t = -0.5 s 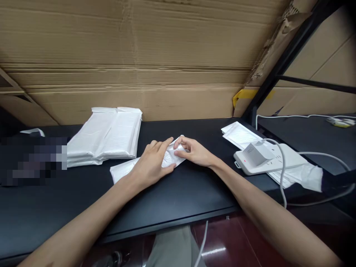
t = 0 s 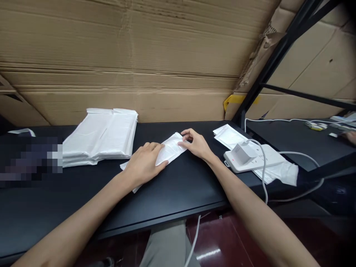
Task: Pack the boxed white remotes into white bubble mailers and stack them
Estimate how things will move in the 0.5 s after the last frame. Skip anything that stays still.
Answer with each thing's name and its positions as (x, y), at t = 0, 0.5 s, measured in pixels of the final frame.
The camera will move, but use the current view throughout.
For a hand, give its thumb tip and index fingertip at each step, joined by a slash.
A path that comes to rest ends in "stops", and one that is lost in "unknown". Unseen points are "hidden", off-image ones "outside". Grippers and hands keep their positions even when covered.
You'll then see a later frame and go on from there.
right hand: (180, 142)/(182, 135) (193, 139)/(190, 138)

